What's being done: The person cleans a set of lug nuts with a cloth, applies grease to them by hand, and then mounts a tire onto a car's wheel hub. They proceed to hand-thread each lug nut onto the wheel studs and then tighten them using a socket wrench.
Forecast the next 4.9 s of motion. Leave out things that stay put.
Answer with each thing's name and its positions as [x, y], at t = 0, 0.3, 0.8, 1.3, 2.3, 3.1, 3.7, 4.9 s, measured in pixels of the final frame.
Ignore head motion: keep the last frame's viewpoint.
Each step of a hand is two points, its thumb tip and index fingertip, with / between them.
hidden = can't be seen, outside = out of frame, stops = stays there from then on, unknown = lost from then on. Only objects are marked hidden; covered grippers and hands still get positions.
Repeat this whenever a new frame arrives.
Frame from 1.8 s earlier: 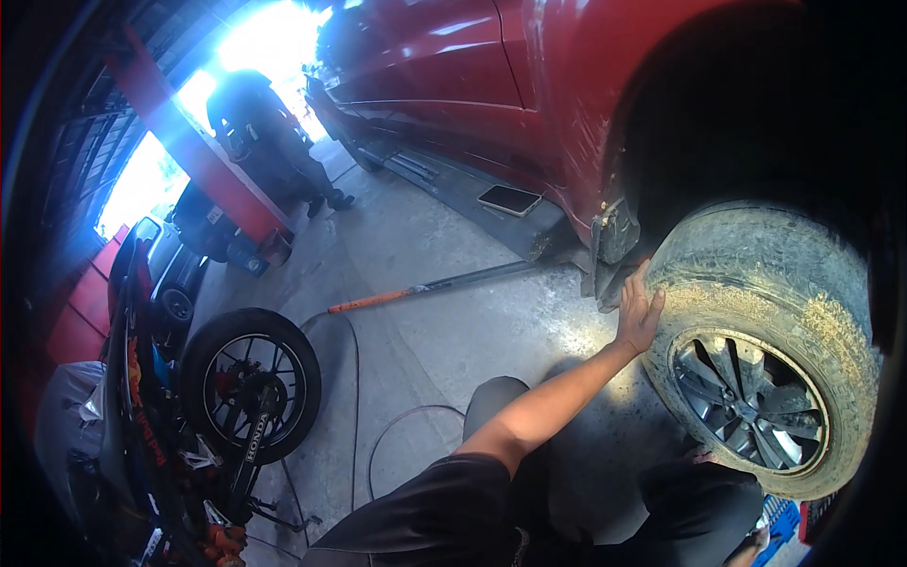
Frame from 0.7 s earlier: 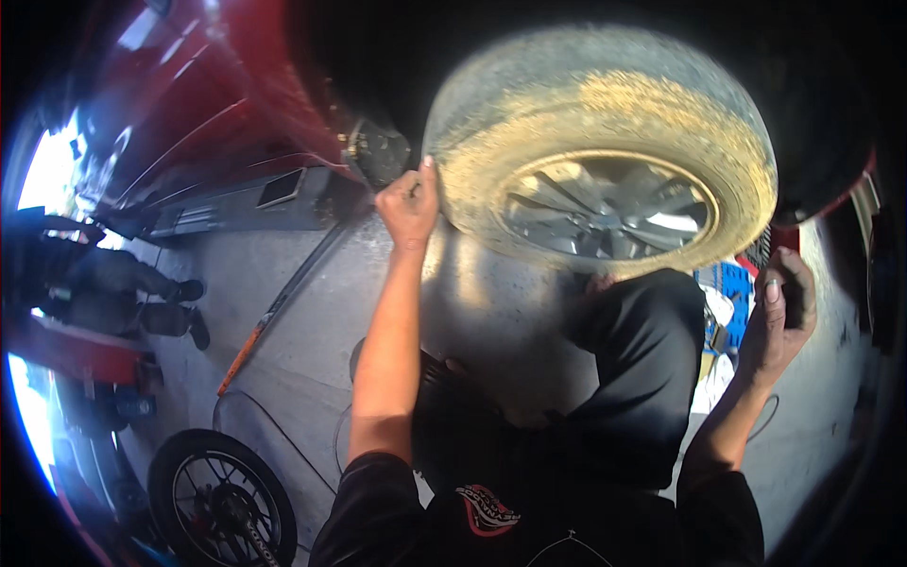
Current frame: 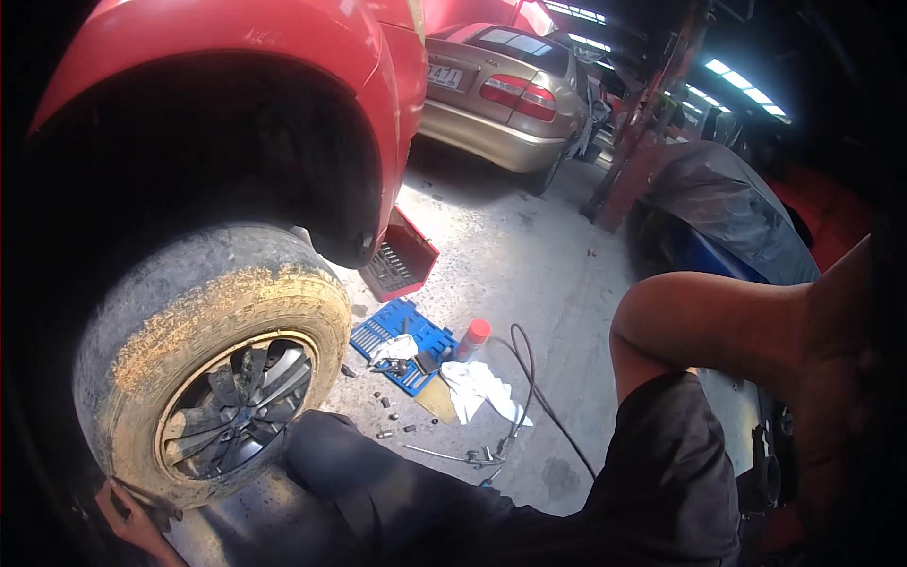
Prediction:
muddy car wheel with black rim: [220, 371] [220, 373] [220, 377] [212, 388] [209, 388] [211, 389] [210, 380] [212, 378]
right hand: [746, 195]/[749, 162] [784, 263]/[790, 243] [534, 231]/[530, 225] [381, 268]/[381, 260] [368, 256]/[370, 246] [370, 259]/[363, 254] [361, 259]/[363, 248] [375, 272]/[361, 263]

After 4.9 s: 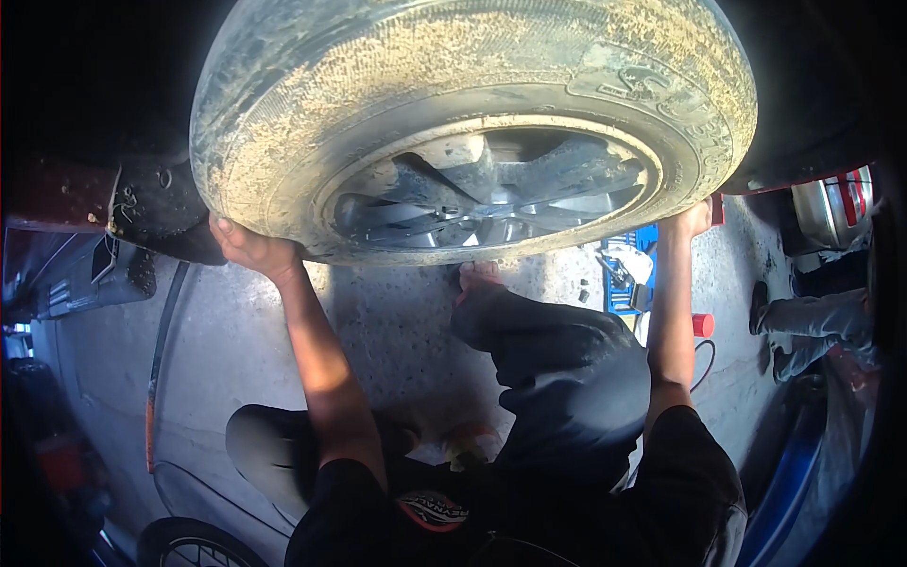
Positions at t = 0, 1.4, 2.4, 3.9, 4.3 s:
muddy car wheel with black rim: [479, 139] [479, 144] [478, 143] [489, 153] [401, 190]
left hand: [218, 220]/[233, 186] [237, 202]/[211, 184] [370, 170]/[263, 131] [536, 105]/outside [536, 121]/[394, 24]
right hand: [701, 192]/[696, 171] [698, 190]/[690, 172] [697, 201]/[689, 175] [500, 208]/[518, 200] [509, 191]/[520, 184]

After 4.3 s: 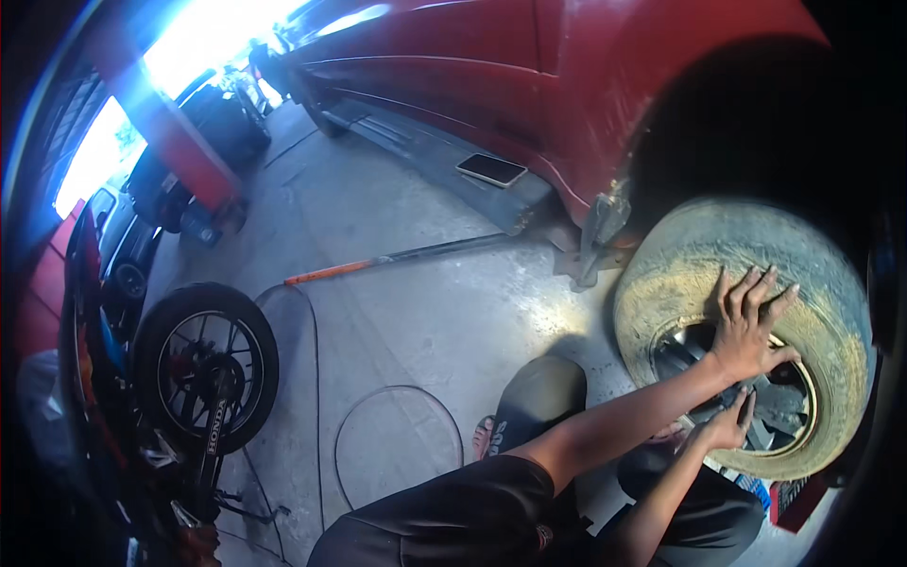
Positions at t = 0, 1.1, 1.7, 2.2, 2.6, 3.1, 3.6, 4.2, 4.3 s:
left hand: [794, 355]/[792, 283] [791, 346]/[784, 264] [789, 347]/[783, 261] [788, 341]/[778, 256] [789, 341]/[780, 257] [786, 333]/[778, 252] [782, 312]/[767, 242] stops
right hand: [744, 389]/[750, 390] [739, 379]/[745, 383] [743, 384]/[737, 388] [740, 380]/[735, 382] [740, 382]/[735, 385] [741, 375]/[730, 378] [745, 374]/[741, 377] stops

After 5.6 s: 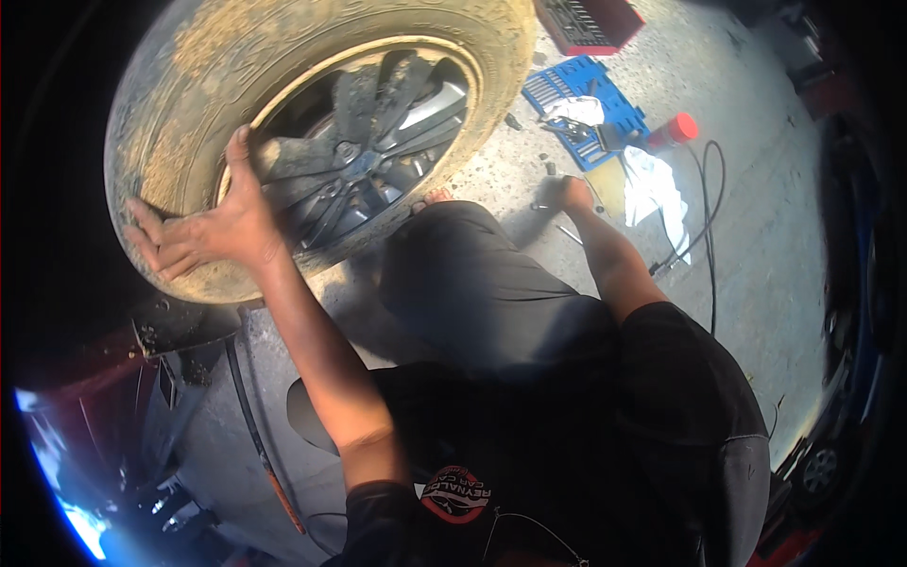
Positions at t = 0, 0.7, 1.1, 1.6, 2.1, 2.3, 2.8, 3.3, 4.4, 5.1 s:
metal lug nut: [568, 207] [568, 207] [568, 207] [568, 207] [568, 207] [568, 207] [568, 207] [568, 207] [568, 207] [485, 196]
left hand: [252, 128]/[137, 200] [255, 122]/[138, 192] [259, 127]/[140, 189] [269, 107]/[145, 170] [276, 109]/[154, 177] [268, 106]/[149, 172] [262, 117]/[153, 176] [252, 124]/[152, 182] [261, 120]/[140, 192] [244, 132]/[139, 203]
right hand: [562, 191]/[563, 187] [389, 151]/[397, 139] [390, 145]/[397, 135] [391, 127]/[404, 115] [417, 105]/[426, 103] [415, 101]/[422, 102] [421, 109]/[425, 107] [412, 108]/[416, 115] [401, 134]/[419, 152] [564, 210]/[573, 201]

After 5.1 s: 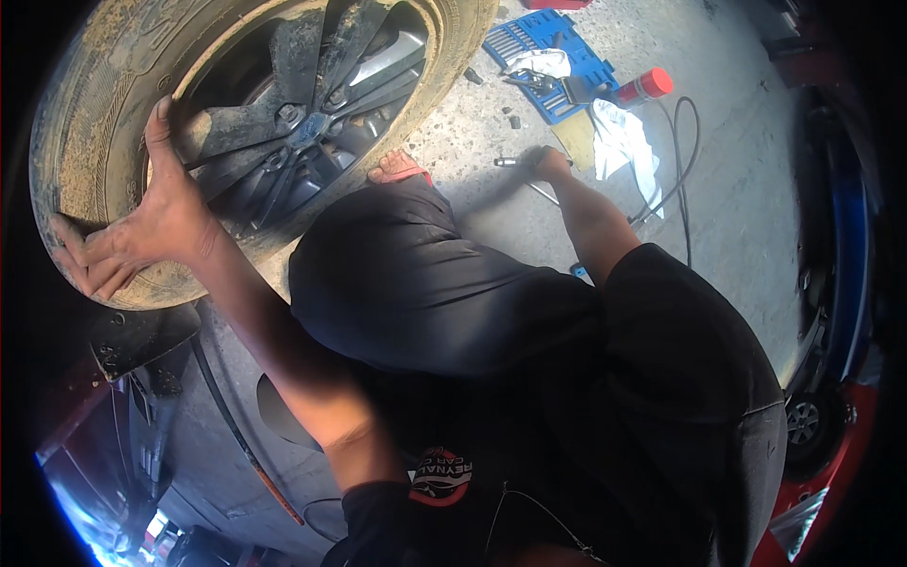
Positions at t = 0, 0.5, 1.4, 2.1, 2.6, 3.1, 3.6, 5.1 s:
metal lug nut: [433, 162] [327, 166] [317, 147] [322, 141] [330, 135] stops
left hand: [175, 108]/[71, 213] [187, 101]/[65, 218] [174, 101]/[64, 201] [190, 90]/[71, 196] [191, 95]/[65, 210] stops
right hand: [532, 167]/[540, 157] [348, 153]/[353, 155] [342, 123]/[350, 115] [346, 117]/[346, 121] [351, 113]/[345, 126] [344, 118]/[332, 137] [347, 118]/[344, 127] [519, 123]/[540, 124]

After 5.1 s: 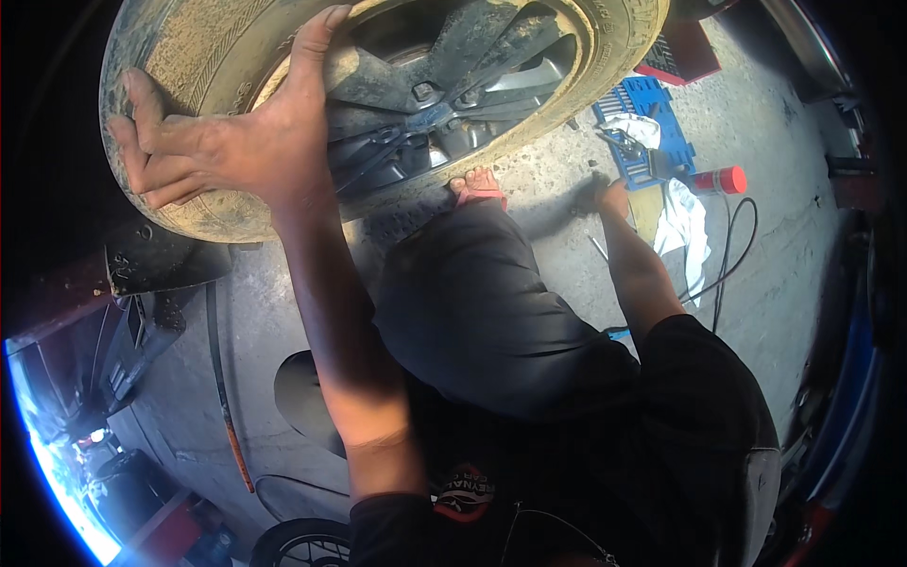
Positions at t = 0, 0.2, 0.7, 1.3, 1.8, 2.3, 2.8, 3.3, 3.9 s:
metal lug nut: [598, 177] [598, 177] [591, 176] [591, 172] [533, 185] [424, 166] [407, 152] [407, 144] [410, 145]
left hand: [346, 25]/[144, 80] [353, 26]/[145, 81] [349, 20]/[143, 74] [274, 63]/[145, 79] [219, 156]/[112, 180] [249, 122]/[135, 138] [218, 148]/[138, 165] [208, 158]/[143, 174] [196, 164]/[144, 176]
right hand: [600, 178]/[618, 185] [597, 174]/[608, 180] [584, 173]/[605, 173] [578, 173]/[597, 173] [533, 181]/[539, 188] [425, 161]/[439, 162] [425, 152]/[419, 149] [411, 138]/[412, 135] [417, 135]/[411, 139]

